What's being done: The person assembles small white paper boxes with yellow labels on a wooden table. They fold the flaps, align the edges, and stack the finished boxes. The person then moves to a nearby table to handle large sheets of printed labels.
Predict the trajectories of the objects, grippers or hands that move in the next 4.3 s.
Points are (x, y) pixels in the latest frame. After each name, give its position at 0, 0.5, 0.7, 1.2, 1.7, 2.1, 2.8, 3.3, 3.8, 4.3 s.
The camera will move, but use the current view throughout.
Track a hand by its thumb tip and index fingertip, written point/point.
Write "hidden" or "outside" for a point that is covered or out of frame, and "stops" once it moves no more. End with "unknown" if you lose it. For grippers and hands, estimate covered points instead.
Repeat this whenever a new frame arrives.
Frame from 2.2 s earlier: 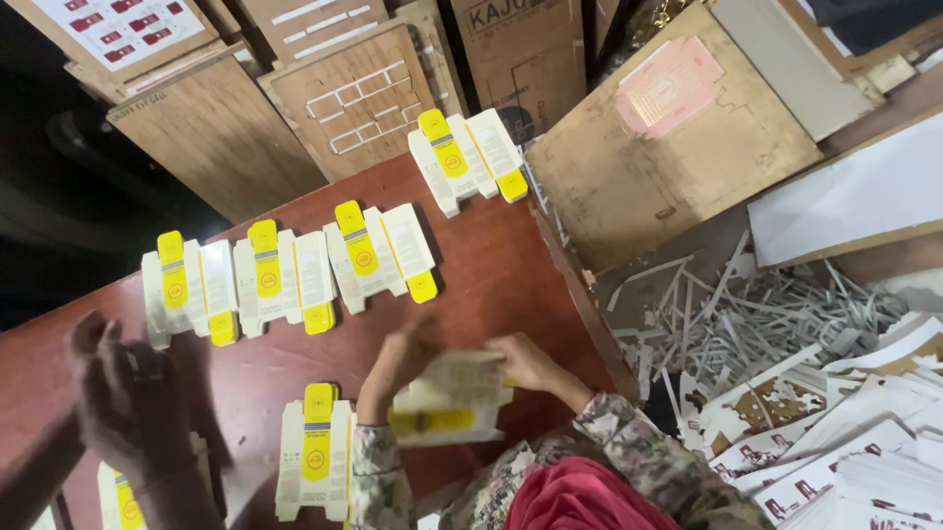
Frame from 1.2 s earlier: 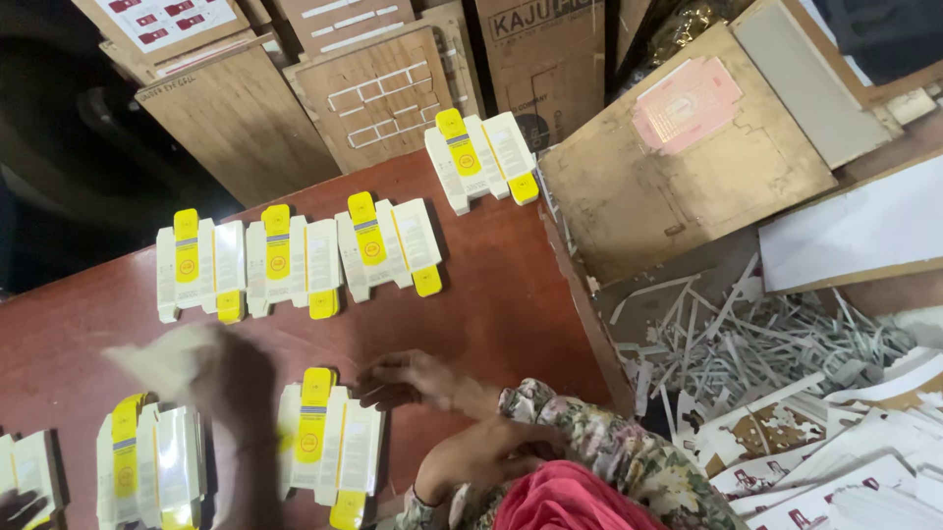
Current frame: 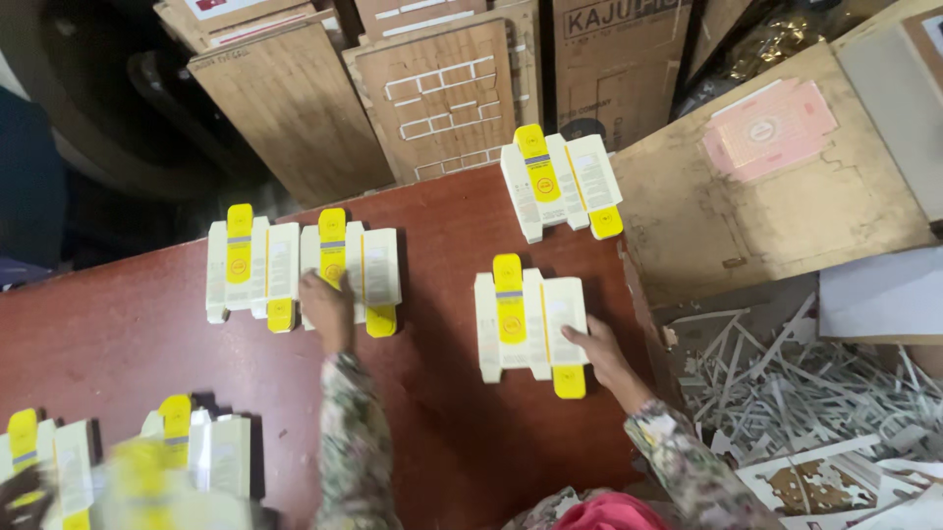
stack of white and yellow flat cartons: (530, 324) (522, 328) (473, 313) (490, 368) (485, 382) (444, 411) (546, 371) (555, 370) (555, 367) (562, 351)
stack of white and yellow flat cartons: (352, 268) (392, 284) (404, 291) hidden hidden hidden hidden hidden hidden hidden
stack of white and yellow flat cartons: (253, 268) (253, 268) (253, 268) (253, 268) (244, 304) (341, 297) hidden hidden hidden hidden
stack of white and yellow flat cartons: (203, 449) (203, 449) (203, 449) (203, 449) (203, 449) (203, 449) (203, 449) (349, 397) (412, 375) (455, 378)
left hand: (351, 278)/(318, 275) (389, 293)/(339, 287) (417, 318)/(383, 309) (348, 326)/(338, 320) (266, 292)/(204, 291) (335, 308)/(310, 312) (502, 356)/(460, 338) (363, 351)/(312, 332) (402, 384)/(353, 390) (426, 390)/(416, 399)
right hand: (563, 328)/(558, 317) (560, 332)/(552, 320) (514, 319)/(507, 309) (534, 382)/(535, 369) (532, 405)/(551, 366) (495, 402)/(503, 366) (596, 322)/(562, 328) (575, 348)/(568, 334) (586, 346)/(579, 333) (607, 332)/(590, 311)

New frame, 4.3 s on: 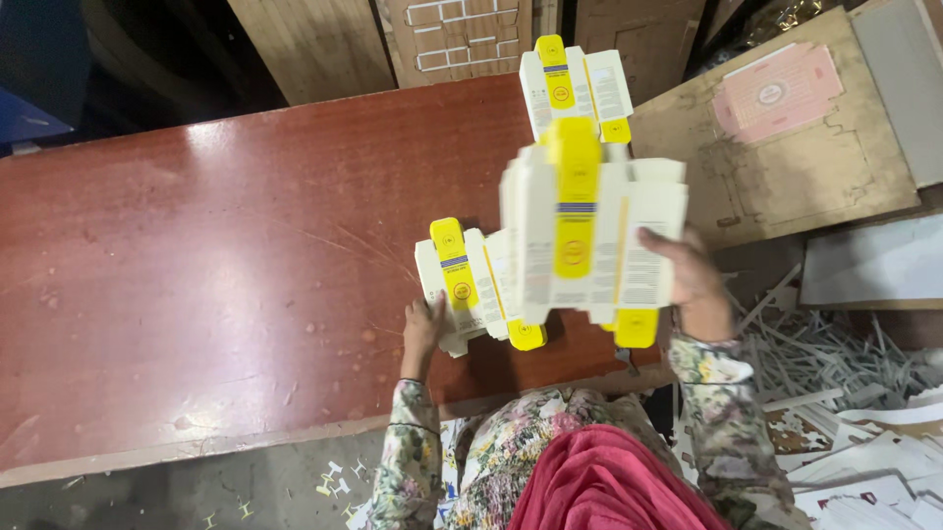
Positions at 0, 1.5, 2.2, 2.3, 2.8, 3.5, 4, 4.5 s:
stack of white and yellow flat cartons: (597, 233) (526, 252) (510, 257) (507, 260) (507, 269) (508, 275) (514, 290) (519, 277)
left hand: (441, 295)/(429, 305) (503, 292)/(463, 229) (496, 287)/(456, 236) (495, 291)/(452, 243) (481, 309)/(454, 249) (476, 314)/(435, 258) (466, 326)/(448, 275) (470, 299)/(458, 233)
right hand: (638, 239)/(622, 221) (508, 295)/(498, 218) (547, 281)/(556, 217) (550, 284)/(555, 215) (544, 283)/(554, 226) (549, 296)/(554, 216) (549, 296)/(566, 244) (559, 290)/(579, 248)

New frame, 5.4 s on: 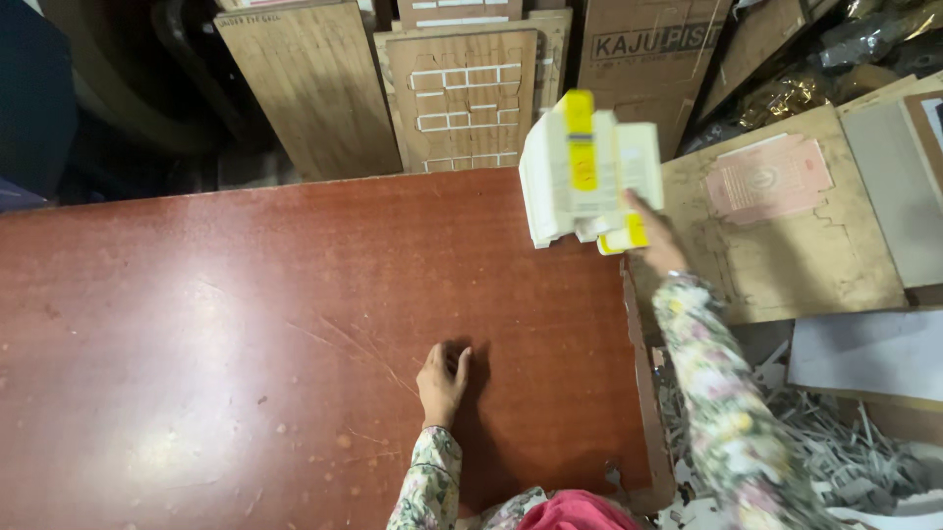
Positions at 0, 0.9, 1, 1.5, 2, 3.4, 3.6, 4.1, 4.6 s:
stack of white and yellow flat cartons: (551, 206) (551, 206) (551, 206) (551, 206) (602, 189) (569, 412) stops
left hand: (468, 349)/(456, 350) (466, 349)/(457, 353) (466, 349)/(457, 353) (506, 244)/(492, 254) (578, 227)/(544, 231) (527, 412)/(471, 350) (526, 413)/(472, 351) (515, 416)/(470, 348) (512, 417)/(462, 353)
right hand: (632, 192)/(623, 199) (631, 195)/(617, 198) (639, 197)/(622, 199) (632, 213)/(620, 224) (638, 212)/(624, 212) (571, 407)/(576, 310) (588, 409)/(582, 310) (586, 398)/(583, 322) (592, 400)/(589, 314)

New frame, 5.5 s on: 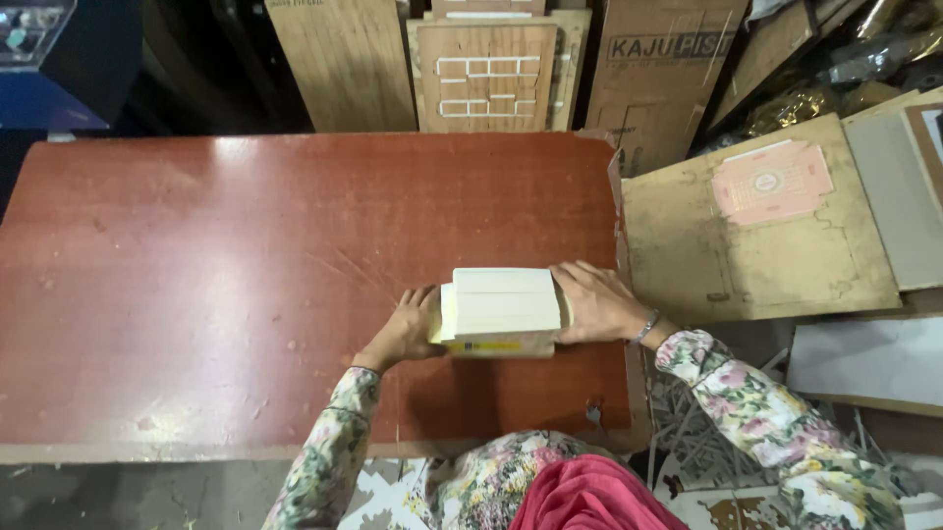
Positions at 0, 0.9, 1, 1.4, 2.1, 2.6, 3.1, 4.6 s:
stack of white and yellow flat cartons: (500, 309) (566, 204) (569, 183) (578, 155) (584, 164) (567, 168) (558, 154) (580, 145)
left hand: (446, 351)/(445, 293) (473, 286)/(458, 277) (478, 305)/(463, 295) (479, 299)/(466, 296) (519, 152)/(544, 174) (527, 166)/(527, 190) (501, 172)/(522, 176) (513, 107)/(525, 110)
right hand: (559, 337)/(554, 269) (614, 232)/(605, 236) (616, 214)/(608, 218) (615, 185)/(608, 190) (633, 106)/(594, 132) (602, 120)/(610, 142) (613, 235)/(603, 248) (593, 225)/(640, 201)

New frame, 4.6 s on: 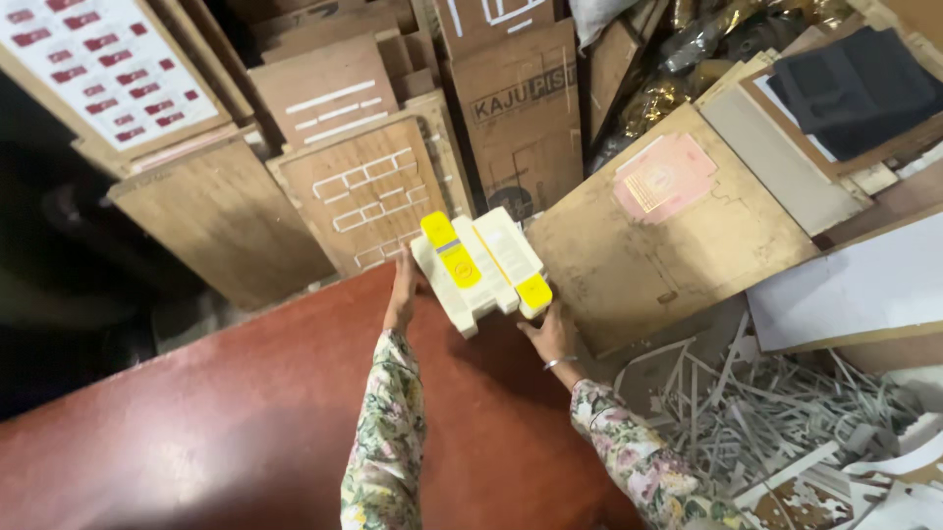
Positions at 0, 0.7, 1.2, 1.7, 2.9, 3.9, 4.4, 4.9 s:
stack of white and yellow flat cartons: (479, 271) (494, 313) (494, 355) stops
left hand: (405, 250)/(418, 243) (422, 330)/(420, 327) (431, 346)/(404, 325) (484, 333)/(465, 303) (468, 332)/(444, 309) (496, 328)/(460, 300) (432, 305)/(421, 296) (383, 336)/(416, 332)
right hand: (520, 323)/(552, 288) (545, 331)/(554, 309) (554, 277)/(578, 248) (533, 318)/(537, 292) (560, 326)/(566, 295) (585, 476)/(582, 446) (561, 455)/(566, 421) (527, 386)/(540, 354)

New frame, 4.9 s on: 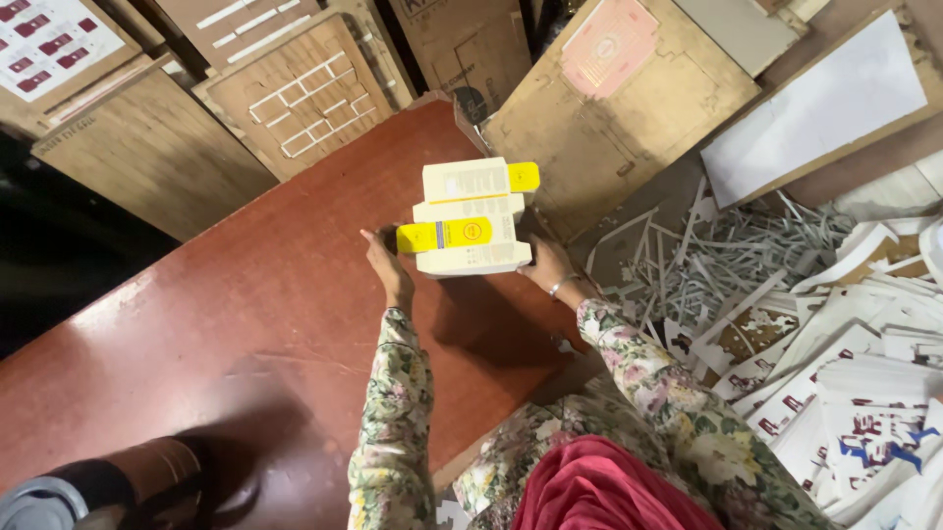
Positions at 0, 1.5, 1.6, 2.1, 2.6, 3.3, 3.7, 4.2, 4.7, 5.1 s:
single white and yellow flat carton: hidden hidden hidden (493, 234) (558, 343) (577, 351) (559, 352) (601, 316) (673, 318) (719, 326)
left hand: (363, 230)/(398, 225) (444, 193)/(402, 186) (444, 192)/(402, 184) (459, 215)/(414, 174) (526, 314)/(530, 294) (570, 346)/(563, 332) (544, 336)/(539, 317) (542, 328)/(534, 313) (560, 349)/(569, 311) (556, 354)/(582, 294)
right hand: (517, 267)/(528, 233) (524, 184)/(526, 158) (523, 180)/(527, 159) (531, 192)/(540, 172) (544, 305)/(553, 264) (589, 347)/(597, 334) (568, 360)/(578, 317) (602, 347)/(573, 325) (608, 358)/(580, 330) (618, 363)/(612, 337)

